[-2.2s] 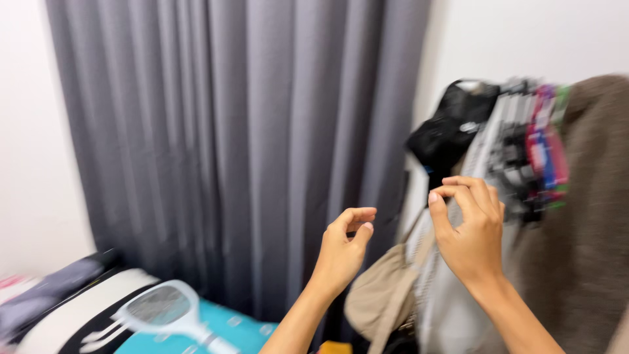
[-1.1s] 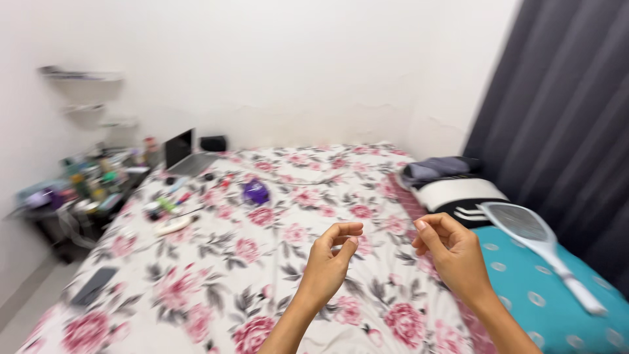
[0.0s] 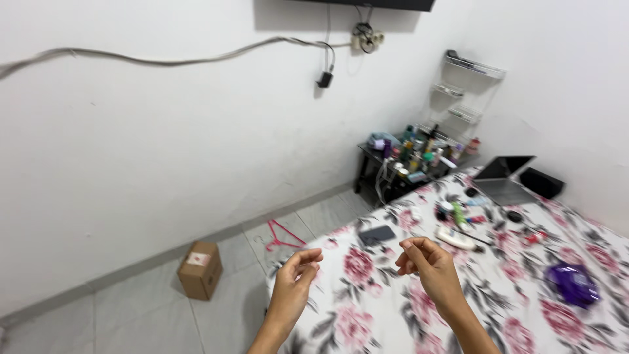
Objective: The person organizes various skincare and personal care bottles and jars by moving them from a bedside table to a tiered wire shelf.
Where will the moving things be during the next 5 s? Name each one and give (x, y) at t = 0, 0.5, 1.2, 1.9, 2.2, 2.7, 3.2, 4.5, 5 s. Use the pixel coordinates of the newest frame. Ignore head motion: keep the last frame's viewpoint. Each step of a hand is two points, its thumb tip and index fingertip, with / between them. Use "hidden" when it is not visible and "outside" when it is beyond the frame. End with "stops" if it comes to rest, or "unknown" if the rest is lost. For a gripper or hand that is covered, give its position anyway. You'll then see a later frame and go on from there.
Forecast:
dark gray phone case: (376, 235) (376, 235) (376, 235) (376, 235) (376, 235) (381, 216) (389, 198) (409, 114) (422, 131)
left hand: (316, 264)/(320, 253) (247, 211)/(253, 207) (283, 178)/(288, 177) (319, 162)/(323, 166) (337, 171)/(342, 174) (352, 180)/(354, 183) (352, 189)/(355, 191) (397, 152)/(402, 154) (407, 159)/(409, 164)
right hand: (408, 245)/(400, 249) (357, 207)/(353, 211) (401, 208)/(398, 211) (383, 232)/(388, 240) (375, 242)/(392, 255) (365, 242)/(391, 249) (381, 224)/(398, 237) (430, 147)/(430, 151) (438, 165)/(435, 167)

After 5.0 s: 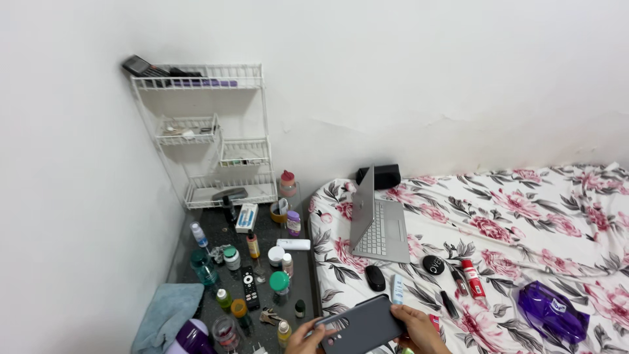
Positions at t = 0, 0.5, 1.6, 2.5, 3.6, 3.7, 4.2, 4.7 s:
dark gray phone case: (360, 326) (392, 301) (418, 301) hidden hidden hidden hidden hidden
teal bottle with dark green cap: (204, 267) (204, 267) (204, 267) (204, 267) (204, 267) (204, 267) (216, 238) (226, 221)
left hand: (321, 325)/(324, 321) (326, 295)/(327, 297) (352, 277)/(355, 278) (295, 251)/(297, 248) (210, 242)/(211, 240) (206, 248)/(208, 246) (198, 272)/(200, 271) (218, 287)/(218, 284)
right hand: (394, 307)/(388, 312) (406, 308)/(405, 309) (417, 308)/(434, 315) (329, 212)/(330, 205) (230, 240)/(224, 225) (229, 248)/(219, 231) (227, 254)/(220, 243) (235, 222)/(244, 219)

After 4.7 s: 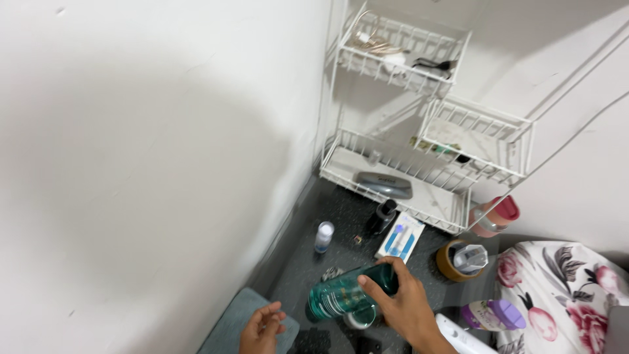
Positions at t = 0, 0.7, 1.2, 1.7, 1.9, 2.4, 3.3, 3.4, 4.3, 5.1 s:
teal bottle with dark green cap: (352, 292) (425, 208) (370, 157) (339, 149) (333, 148) (332, 143) (338, 146) stops
gray glasses case: (383, 184) (383, 184) (383, 184) (383, 184) (383, 184) (383, 184) (383, 184) (367, 188) (393, 176) (389, 285)
left hand: (275, 317)/(277, 308) (294, 269)/(294, 263) (304, 234)/(307, 229) (309, 208)/(312, 204) (311, 205)/(315, 200) (315, 198)/(317, 196) (317, 209)/(320, 204) (317, 209)/(320, 205) (299, 219)/(303, 213) (304, 263)/(310, 255)
right hand: (360, 277)/(375, 269) (424, 223)/(454, 200) (372, 163)/(395, 150) (343, 154)/(360, 142) (337, 154)/(352, 141) (342, 156)/(346, 135) (385, 220)/(387, 192) (385, 219)/(389, 191) (397, 212)/(425, 194) (407, 308)/(407, 274)

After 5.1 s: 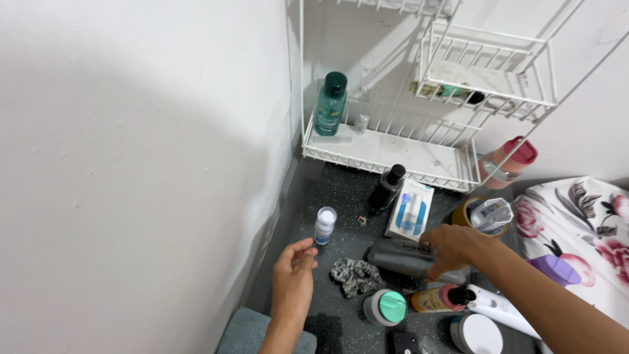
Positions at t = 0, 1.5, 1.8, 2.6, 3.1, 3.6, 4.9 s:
gray glasses case: (413, 261) hidden hidden hidden hidden (391, 252) (391, 252)
small clear bottle: (362, 124) (362, 124) (362, 124) hidden hidden (337, 191) (353, 220)
left hand: (308, 253)/(313, 243) (310, 180)/(312, 175) (307, 181)/(310, 174) (305, 182)/(307, 175) (305, 187)/(307, 181) (301, 191)/(304, 186) (302, 202)/(304, 197)
right hand: (434, 282)/(424, 243) (361, 155)/(366, 136) (357, 154)/(367, 131) (364, 166)/(359, 151) (367, 165)/(373, 160) (348, 202)/(340, 188) (354, 163)/(353, 158)

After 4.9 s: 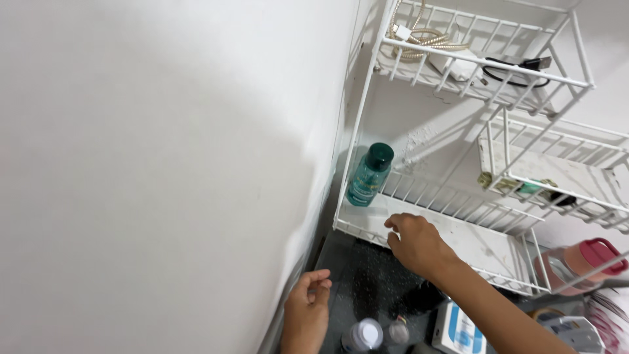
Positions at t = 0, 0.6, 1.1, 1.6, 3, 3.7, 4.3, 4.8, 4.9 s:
flat translucent nail file: (364, 212) (364, 212) (367, 213) (413, 223) outside outside stops
left hand: (325, 284)/(327, 274) (333, 265)/(336, 258) (334, 267)/(337, 257) (322, 293)/(324, 279) outside outside outside outside outside
right hand: (392, 237)/(389, 228) (378, 231)/(380, 211) (387, 228)/(390, 221) (414, 232)/(423, 228) outside outside outside outside outside

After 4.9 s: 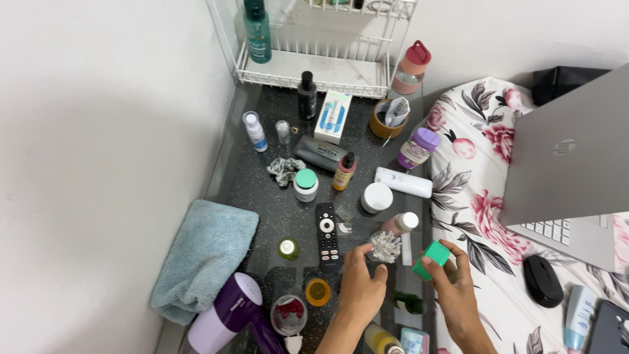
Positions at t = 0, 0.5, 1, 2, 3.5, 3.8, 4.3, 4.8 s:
green jar lid: (431, 260) (465, 265) (475, 254) (568, 283) (538, 274) (533, 241) (536, 196) (432, 100)
clear cotton swab jar: (384, 247) (384, 247) (385, 245) (482, 283) (464, 280) (468, 252) (462, 220) (395, 159)
left hand: (383, 266)/(368, 246) (391, 273)/(362, 227) (400, 259)/(376, 229) (513, 315)/(462, 244) (487, 297)/(450, 229) (490, 269)/(454, 206) (498, 235)/(458, 179) (424, 173)/(388, 129)
right hand: (428, 260)/(440, 244) (473, 259)/(439, 260) (480, 247)/(445, 248) (538, 260)/(498, 234) (471, 270)/(475, 229) (469, 242)/(473, 207) (478, 220)/(473, 177) (415, 148)/(419, 132)

